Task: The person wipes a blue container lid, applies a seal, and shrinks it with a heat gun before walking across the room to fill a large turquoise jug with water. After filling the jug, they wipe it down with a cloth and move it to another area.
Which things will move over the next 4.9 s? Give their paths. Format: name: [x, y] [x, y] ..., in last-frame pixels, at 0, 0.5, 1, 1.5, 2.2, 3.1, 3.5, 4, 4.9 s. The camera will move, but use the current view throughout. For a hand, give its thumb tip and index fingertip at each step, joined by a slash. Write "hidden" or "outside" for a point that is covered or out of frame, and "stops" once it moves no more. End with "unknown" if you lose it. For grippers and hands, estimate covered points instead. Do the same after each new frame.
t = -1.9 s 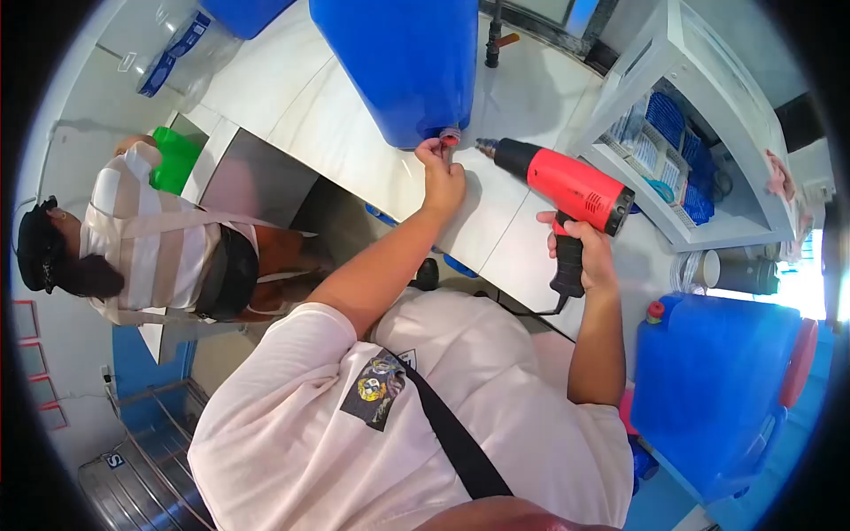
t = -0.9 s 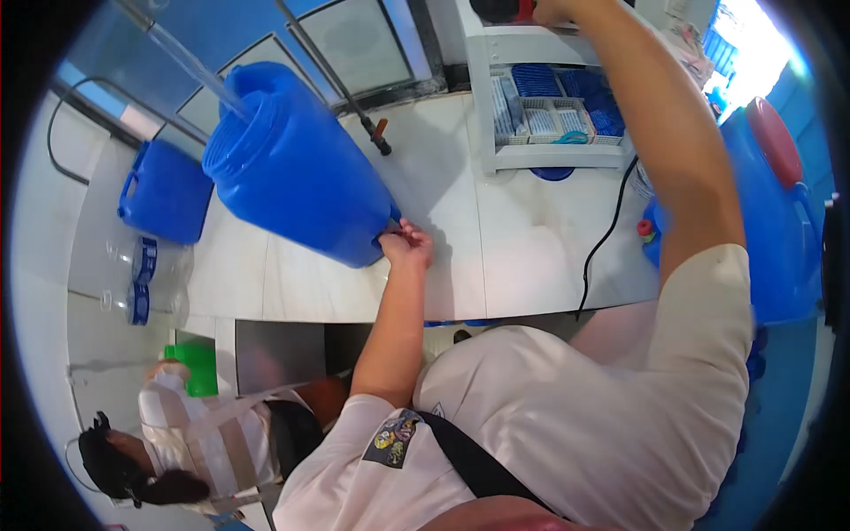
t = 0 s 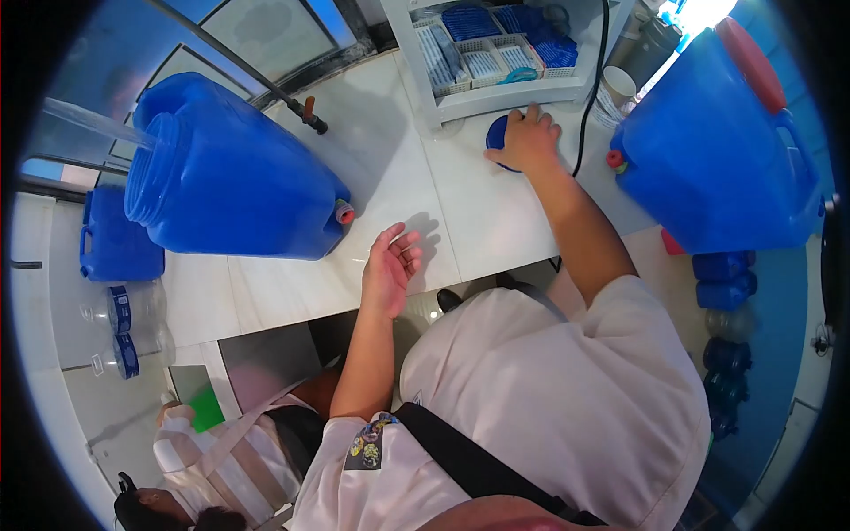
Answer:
round blue lid: [507, 141] [400, 191] [402, 180] [379, 155] [411, 129] [474, 156] [594, 190] [449, 172] [417, 169]
pink wiping cloth: hidden outside outside [388, 135] [358, 159] [480, 112] [475, 163] [475, 134] [451, 124]
left hand: [380, 233]/[403, 227] [338, 184]/[398, 156] [328, 176]/[400, 136] [309, 146]/[378, 95] [303, 171]/[383, 101] [424, 189]/[415, 97] [630, 267]/[641, 163] [331, 207]/[406, 83] [322, 165]/[391, 92]
right hand: [497, 152]/[517, 116] [410, 226]/[407, 160] outside [413, 166]/[390, 157] [390, 223]/[343, 206] [504, 131]/[469, 99] [538, 142]/[491, 124] [517, 188]/[490, 160] [469, 170]/[446, 119]

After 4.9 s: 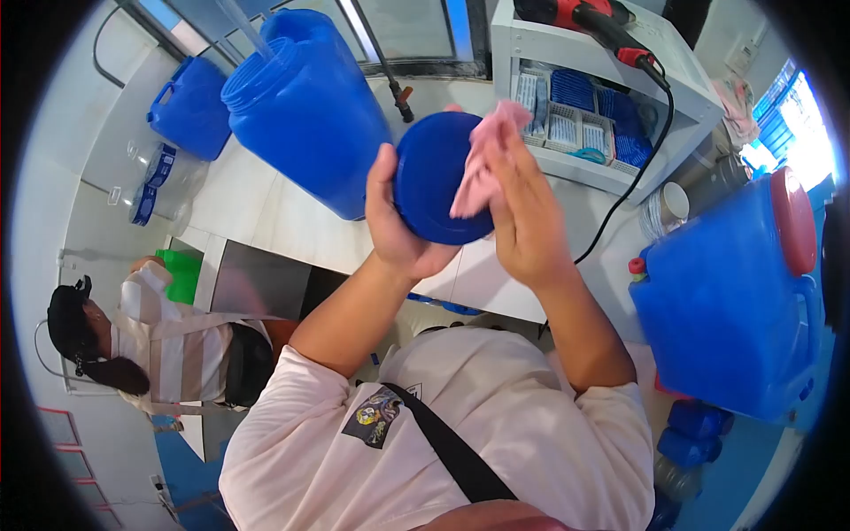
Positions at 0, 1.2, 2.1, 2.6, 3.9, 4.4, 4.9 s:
round blue lid: [446, 178] [493, 208] [493, 208] [493, 208] hidden hidden hidden
left hand: [379, 139]/[457, 114] [455, 137]/[437, 111] [451, 151]/[440, 124] [465, 406]/[464, 388] [712, 378]/[709, 365] [711, 365]/[708, 351] [719, 315]/[713, 304]
right hand: [484, 197]/[481, 150] [657, 12]/[665, 3] [489, 503]/[488, 503] [613, 470]/[610, 469] unknown

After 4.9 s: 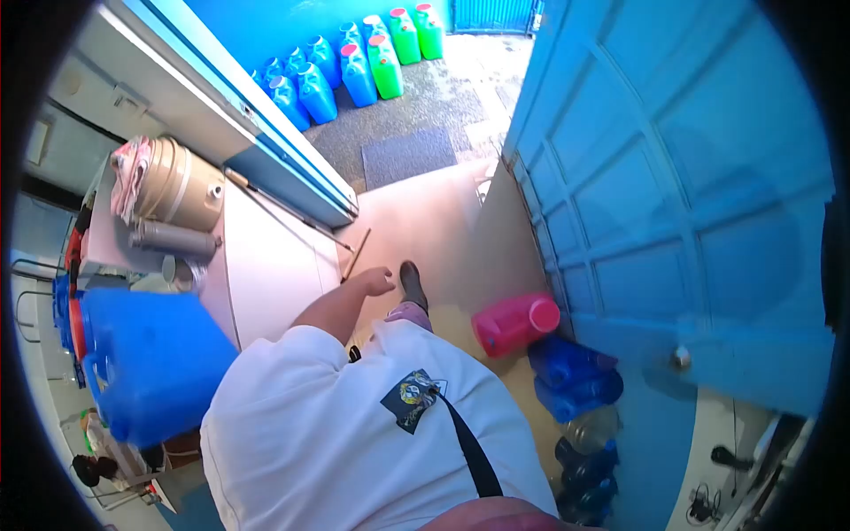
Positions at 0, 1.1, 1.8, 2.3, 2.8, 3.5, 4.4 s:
small bunch of keys: hidden [482, 95] [430, 30] [395, 9] hidden hidden hidden
left hand: [391, 280]/[386, 268] [330, 152]/[322, 158] [359, 103]/[358, 109] [384, 52]/[382, 61] [380, 41]/[380, 50] [448, 67]/[451, 76] [455, 181]/[452, 188]
right hand: [727, 504]/[733, 497] [482, 97]/[486, 102] [431, 26]/[434, 28] [399, 7]/[401, 9] [403, 17]/[399, 22] [362, 49]/[361, 50] [353, 135]/[351, 137]

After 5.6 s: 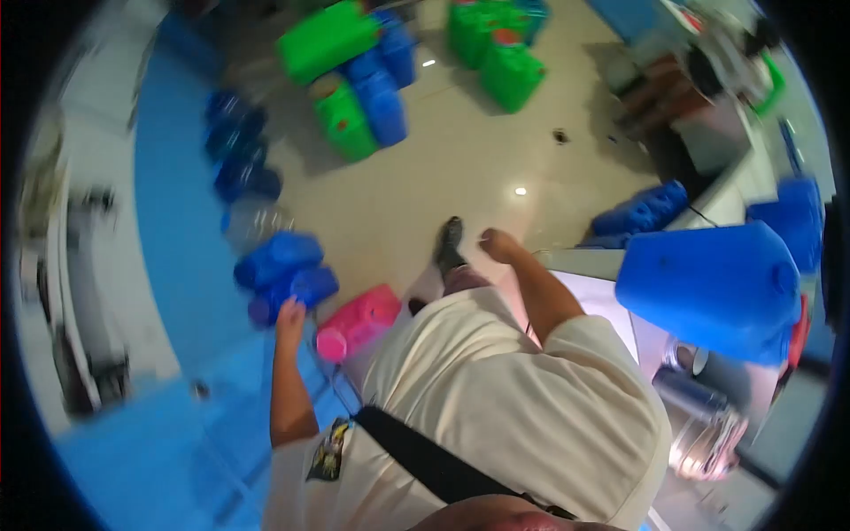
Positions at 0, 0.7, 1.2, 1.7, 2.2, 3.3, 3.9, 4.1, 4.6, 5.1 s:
round blue lid: hidden [733, 250] [733, 250] [733, 250] [733, 250] [738, 245] [756, 240] [751, 239] [770, 258] [771, 229]
printed plastic seal band: hidden hidden hidden hidden [774, 298] [774, 263] [774, 247] [770, 250] [771, 246] [778, 210]
left hand: [301, 305]/[295, 295] [365, 92]/[361, 93] [605, 62]/[607, 62] [750, 170]/[752, 177] unknown
right hand: [477, 243]/[482, 238] [593, 145]/[595, 148] [704, 188]/[704, 196] [761, 224]/[763, 231] [769, 278]/[768, 284] [777, 276]/[775, 280] [775, 250]/[771, 255] [770, 252]/[765, 256] [761, 228]/[759, 232] [786, 250]/[780, 251]

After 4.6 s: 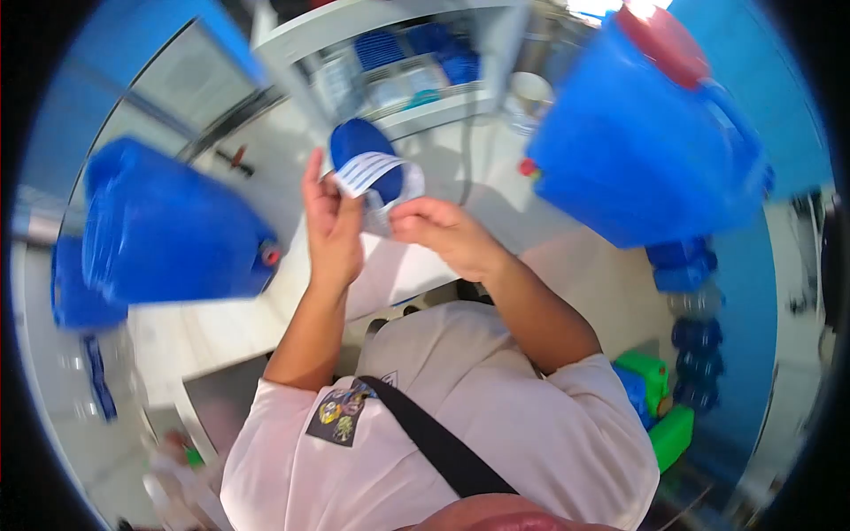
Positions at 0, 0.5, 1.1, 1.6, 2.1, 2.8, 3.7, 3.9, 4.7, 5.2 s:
red and black heat gun: outside outside outside outside outside outside [498, 118] [489, 95] [418, 102] [484, 198]
round blue lid: [365, 157] [357, 215] [301, 190] [309, 181] [335, 202] [285, 177] [231, 150] [269, 145] [305, 158] [204, 161]
printed plastic seal band: [376, 177] [331, 253] [317, 229] [329, 223] [319, 202] [301, 226] [242, 173] [284, 177] [324, 197] [217, 187]
left hand: [357, 192]/[326, 151] [295, 227]/[324, 199] [251, 245]/[264, 198] [260, 235]/[280, 185] [350, 279]/[316, 202] [241, 236]/[256, 181] [177, 210]/[197, 148] [203, 198]/[235, 137] [228, 201]/[281, 135] [159, 239]/[177, 160]
right hand: [405, 221]/[395, 215] [358, 147]/[349, 157] [355, 219]/[337, 136] [365, 194]/[349, 131] [347, 175]/[310, 126] outside [507, 237]/[475, 170] [456, 204]/[448, 140] [428, 190]/[414, 158] [486, 248]/[464, 221]

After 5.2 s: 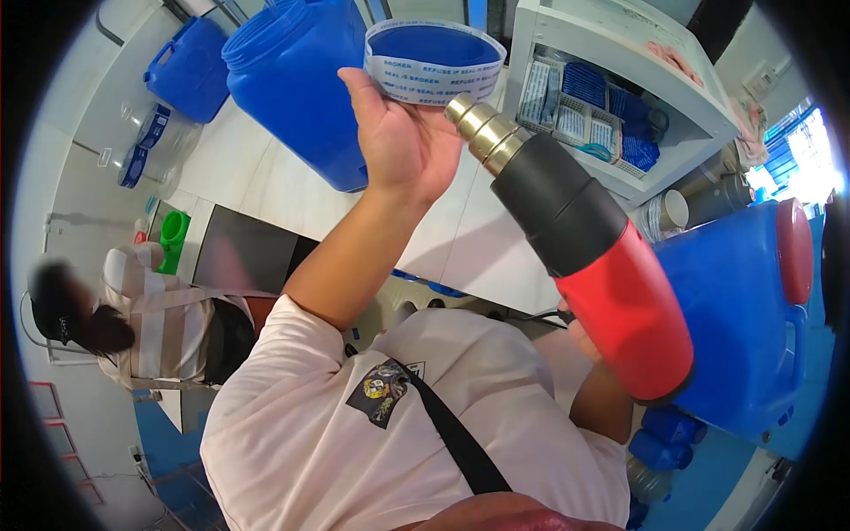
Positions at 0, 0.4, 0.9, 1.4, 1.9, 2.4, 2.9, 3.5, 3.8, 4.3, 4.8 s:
red and black heat gun: [604, 265] [606, 251] [635, 227] [653, 198] [647, 221] [632, 214] [658, 190] [617, 224] [700, 114] outside outside
round blue lid: [434, 52] [436, 50] [421, 58] [429, 93] [408, 2] [419, 10] [421, 15] [441, 140] [489, 203] stops
printed plastic seal band: [433, 80] [437, 79] [422, 101] [420, 96] [400, 10] [409, 21] [414, 23] [440, 145] [492, 211] stops
left hand: [339, 74]/[411, 30] [347, 62]/[422, 25] [325, 66]/[377, 37] [337, 37]/[442, 60] [339, 29]/outside [339, 14]/outside [341, 14]/outside [426, 131]/[423, 129] [466, 216]/[436, 185] [227, 19]/[226, 10] outside
right hand: [584, 303]/[586, 271] [576, 312]/[584, 274] [602, 296]/[613, 241] [629, 278]/[628, 207] [610, 304]/[622, 229] [603, 295]/[614, 247] [641, 268]/[648, 195] [608, 294]/[605, 233] [699, 172]/[670, 127] [629, 20]/[645, 14] [425, 13]/outside

